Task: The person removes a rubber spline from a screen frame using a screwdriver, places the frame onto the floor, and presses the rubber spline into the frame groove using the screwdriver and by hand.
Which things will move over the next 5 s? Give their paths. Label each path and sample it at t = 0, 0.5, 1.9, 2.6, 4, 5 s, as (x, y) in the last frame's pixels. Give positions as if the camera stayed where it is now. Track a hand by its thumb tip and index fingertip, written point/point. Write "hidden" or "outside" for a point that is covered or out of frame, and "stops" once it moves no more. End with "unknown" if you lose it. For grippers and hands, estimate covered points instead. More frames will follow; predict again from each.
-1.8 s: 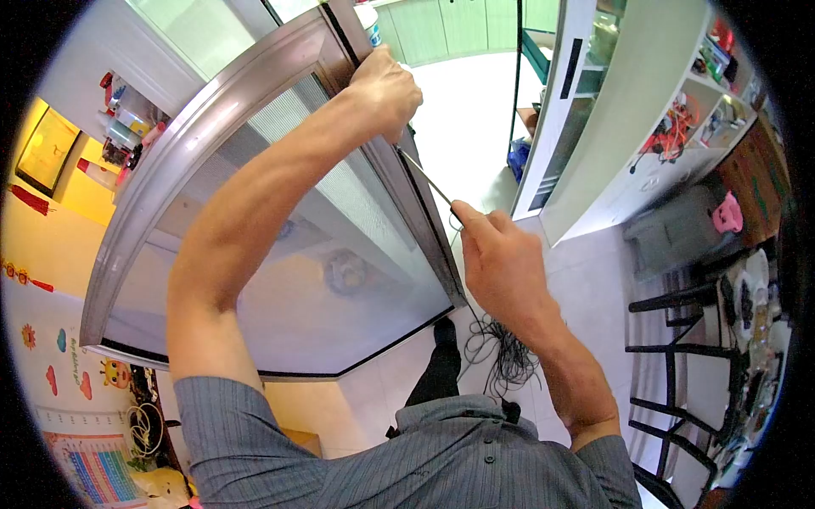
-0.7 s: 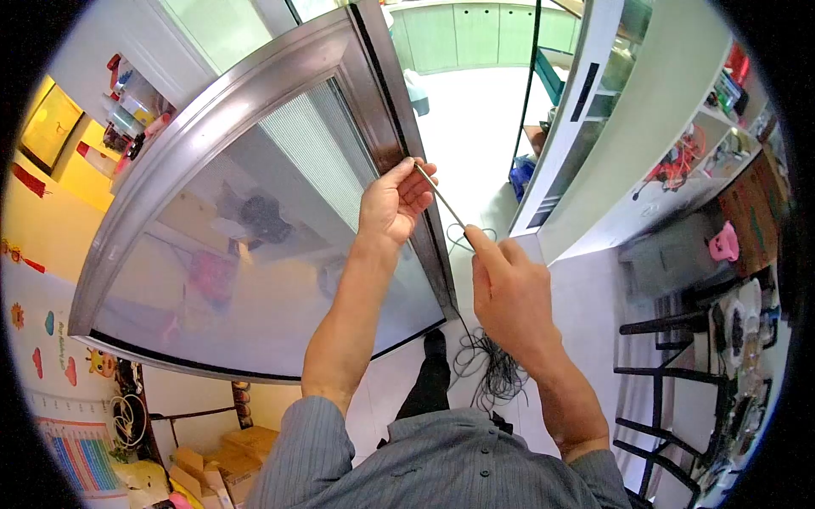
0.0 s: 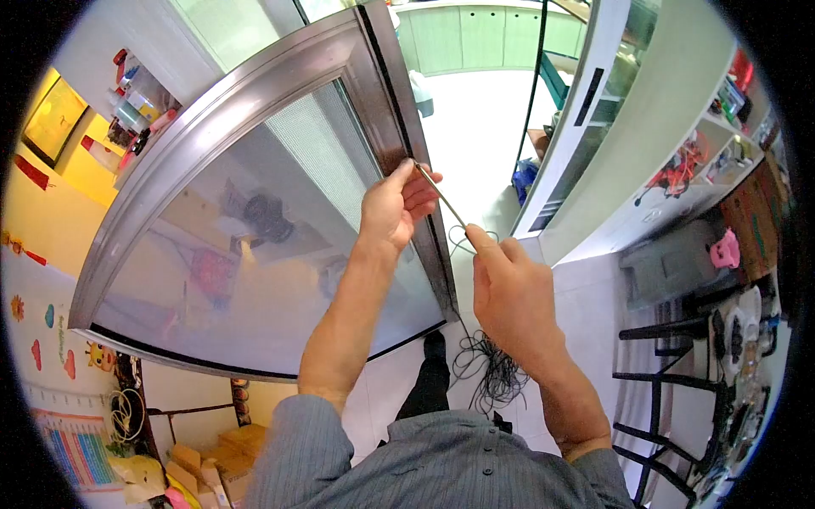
black-handled screwdriver: (465, 229) (466, 229) (467, 232) (457, 232) (454, 235) (506, 254)
left hand: (412, 164)/(423, 168) (413, 118)/(400, 121) (434, 183)/(457, 194) (387, 197)/(412, 153) (415, 184)/(430, 167) (407, 121)/(399, 71)
right hand: (482, 260)/(473, 230) (484, 262)/(477, 228) (487, 247)/(481, 239) (479, 278)/(463, 238) (470, 266)/(471, 245) (512, 293)/(518, 268)

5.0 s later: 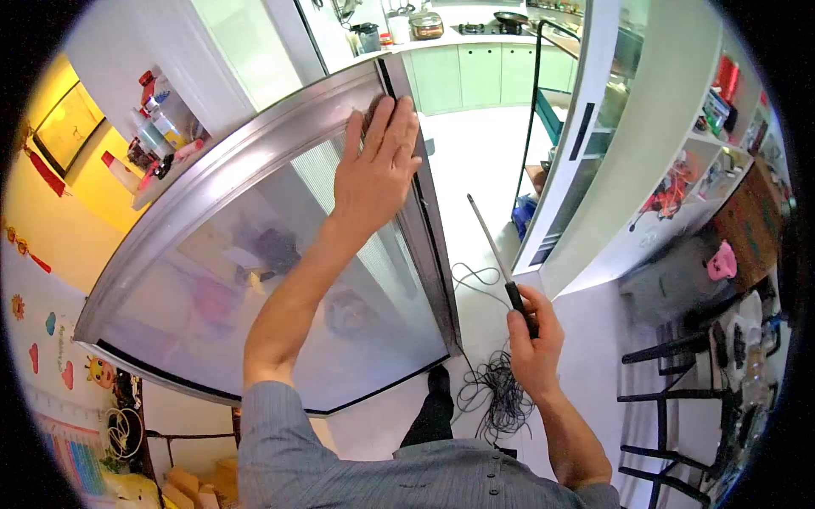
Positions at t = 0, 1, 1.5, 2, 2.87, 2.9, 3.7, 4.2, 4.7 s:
black-handled screwdriver: (508, 282) (476, 276) (477, 270) (477, 267) (479, 269) (479, 268) (477, 264) (471, 263) (477, 260)
left hand: (419, 164)/(413, 119) (444, 223)/(457, 220) (445, 218)/(454, 211) (446, 218)/(453, 209) (418, 201)/(430, 198) stops
right hand: (515, 317)/(519, 294) (489, 305)/(488, 280) (491, 298)/(490, 274) (492, 293)/(490, 269) (493, 294)/(493, 272) (493, 294)/(492, 271) (495, 292)/(485, 269) (490, 285)/(480, 270) (491, 293)/(488, 273)

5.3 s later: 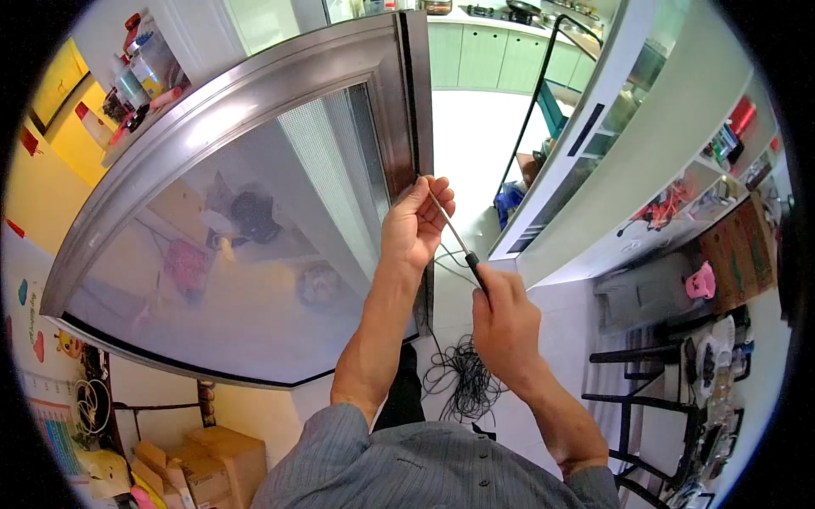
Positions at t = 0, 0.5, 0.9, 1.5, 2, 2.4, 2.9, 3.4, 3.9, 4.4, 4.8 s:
metal-framed mesh screen: (248, 235) (248, 235) (248, 235) (248, 235) (248, 235) (248, 235) (248, 235) (246, 238) (258, 265) stops
black-handled screwdriver: (469, 255) (473, 250) (474, 249) (468, 253) (469, 250) (467, 254) (465, 250) (482, 253) (509, 289) (566, 357) (573, 364)
left hand: (419, 182)/(430, 181) (428, 188)/(440, 191) (430, 185)/(436, 195) (427, 189)/(438, 194) (429, 185)/(435, 195) (431, 187)/(441, 193) (428, 205)/(446, 214) (331, 76)/(314, 52) (399, 263)/(407, 267) (368, 393)/(369, 399) (419, 366)/(417, 370)
right hand: (475, 297)/(483, 270) (493, 299)/(503, 270) (495, 300)/(506, 277) (482, 307)/(493, 283) (484, 305)/(496, 278) (485, 302)/(492, 279) (479, 277)/(477, 250) (486, 286)/(492, 262) (508, 321)/(518, 298) (558, 373)/(561, 368) (565, 379)/(568, 376)

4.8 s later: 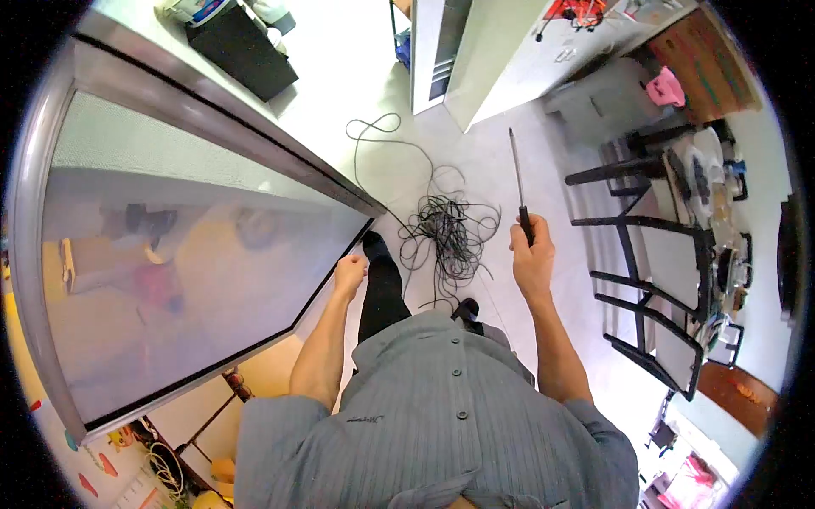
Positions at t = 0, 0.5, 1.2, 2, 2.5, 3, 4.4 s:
black-handled screwdriver: (522, 206) (517, 217) (445, 160) (507, 131) (495, 128) (495, 132) (329, 125)
left hand: (364, 260)/(366, 265) (364, 265)/(365, 271) (403, 176)/(402, 179) (363, 143)/(361, 143) (364, 142)/(363, 142) (377, 147)/(378, 148) (301, 210)/(300, 205)
right hand: (518, 227)/(522, 222) (510, 228)/(513, 232) (446, 164)/(454, 162) (499, 138)/(502, 140) (486, 138)/(488, 137) (489, 134)/(491, 135) (322, 145)/(328, 157)

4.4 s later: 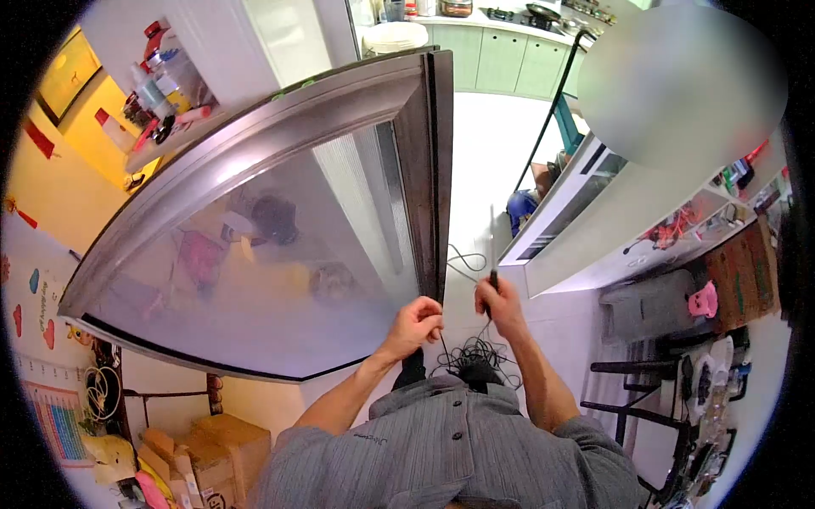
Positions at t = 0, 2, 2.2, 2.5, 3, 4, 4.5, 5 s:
metal-framed mesh screen: (265, 242) hidden (240, 293) (236, 290) (212, 408) outside outside outside
black-handled screwdriver: (493, 274) hidden (462, 247) (475, 244) (510, 322) (507, 494) outside outside

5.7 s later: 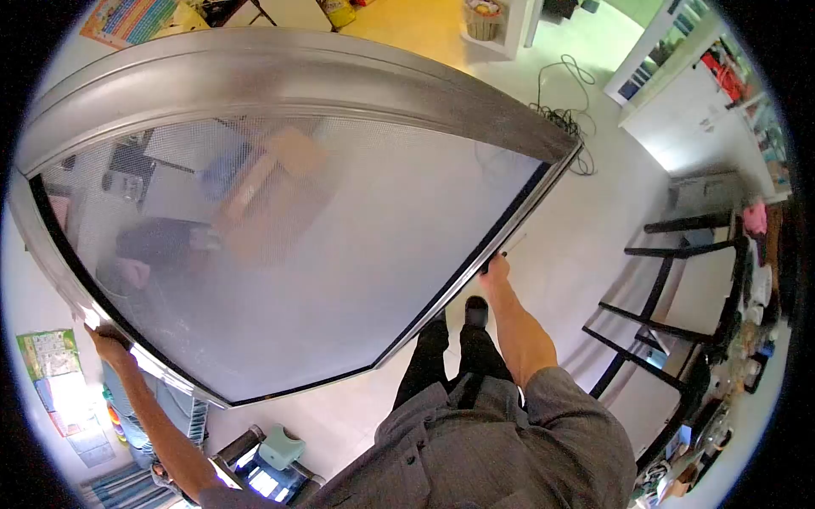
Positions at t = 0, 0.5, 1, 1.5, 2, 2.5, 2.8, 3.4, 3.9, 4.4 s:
metal-framed mesh screen: (293, 235) (295, 216) (345, 218) (410, 212) (412, 214) (362, 220) (343, 224) (345, 241) (332, 302) (333, 329)
black-handled screwdriver: (498, 257) (500, 251) (521, 295) (525, 292) (543, 290) (521, 282) (508, 287) (496, 295) (496, 388) (457, 456)
left hand: (89, 324)/(97, 322) (137, 311)/(134, 306) (221, 263)/(213, 252) (340, 214)/(318, 212) (360, 210)/(338, 214) (326, 196)/(310, 194) (306, 180)/(290, 176) (270, 269)/(262, 265) (256, 353)/(252, 346) (242, 413)/(239, 407)
right hand: (496, 249)/(490, 248) (489, 245)/(486, 248) (509, 291)/(503, 295) (516, 295)/(513, 300) (535, 294)/(533, 301) (513, 290)/(513, 295) (500, 296)/(501, 302) (489, 303)/(491, 311) (484, 392)/(482, 396) (447, 456)/(447, 458)

